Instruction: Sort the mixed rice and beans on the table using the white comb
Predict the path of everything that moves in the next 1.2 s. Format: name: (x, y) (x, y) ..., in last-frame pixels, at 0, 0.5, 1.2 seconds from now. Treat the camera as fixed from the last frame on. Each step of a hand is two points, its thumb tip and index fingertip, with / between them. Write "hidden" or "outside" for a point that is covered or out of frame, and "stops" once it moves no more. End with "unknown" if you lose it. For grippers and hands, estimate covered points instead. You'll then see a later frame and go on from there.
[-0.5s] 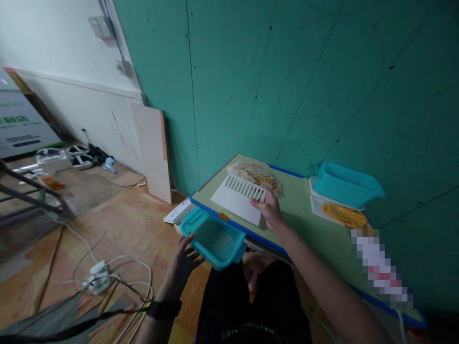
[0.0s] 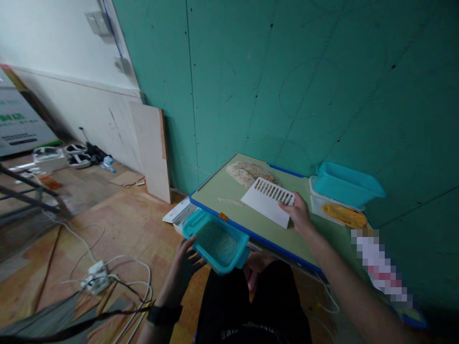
white slotted plastic comb: (268, 202) (247, 208) (245, 188)
right hand: (276, 201)/(283, 196) (258, 207)/(263, 200) (254, 189)/(260, 184)

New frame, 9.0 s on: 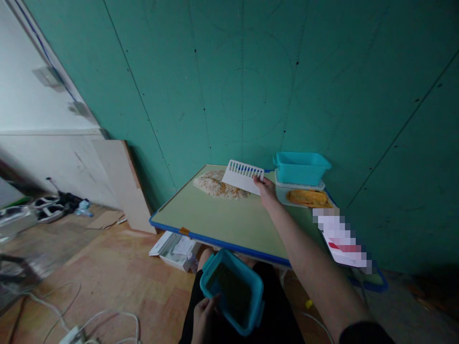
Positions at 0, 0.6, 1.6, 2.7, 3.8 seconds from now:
white slotted plastic comb: (242, 177) (238, 182) (232, 185) (223, 193) (222, 198)
teal plastic container with grains: (232, 291) (232, 290) hidden (232, 291) (229, 282)
right hand: (254, 176)/(253, 178) (247, 180)/(248, 181) (241, 183)/(242, 184) (232, 190)/(233, 189) (232, 194)/(233, 193)

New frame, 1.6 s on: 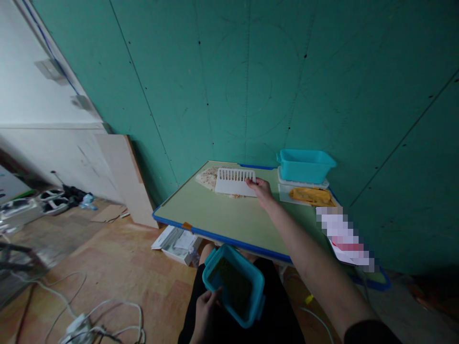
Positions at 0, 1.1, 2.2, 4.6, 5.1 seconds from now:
white slotted plastic comb: (235, 182) (226, 189) (225, 194) (250, 220) (251, 206)
teal plastic container with grains: hidden (233, 285) (231, 276) hidden (210, 262)
right hand: (244, 180)/(244, 180) (235, 186)/(236, 186) (235, 190)/(236, 189) (263, 227)/(261, 226) (262, 211)/(262, 210)

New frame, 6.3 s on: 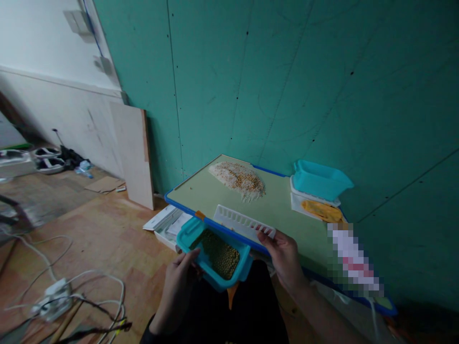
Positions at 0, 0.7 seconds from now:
white slotted plastic comb: (243, 224) (199, 182)
teal plastic container with grains: (199, 244) (171, 230)
right hand: (257, 231)/(254, 230) (207, 184)/(205, 186)

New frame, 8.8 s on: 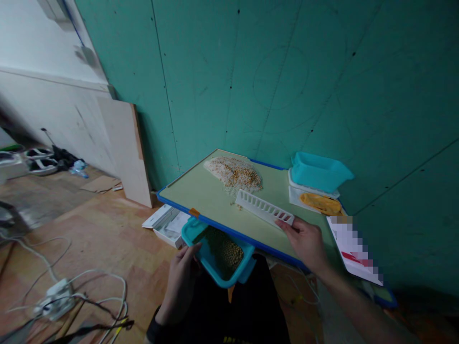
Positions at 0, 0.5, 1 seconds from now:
white slotted plastic comb: (264, 208) (259, 211) (243, 223)
right hand: (279, 221)/(275, 221) (274, 225)/(270, 222) (260, 230)/(255, 227)

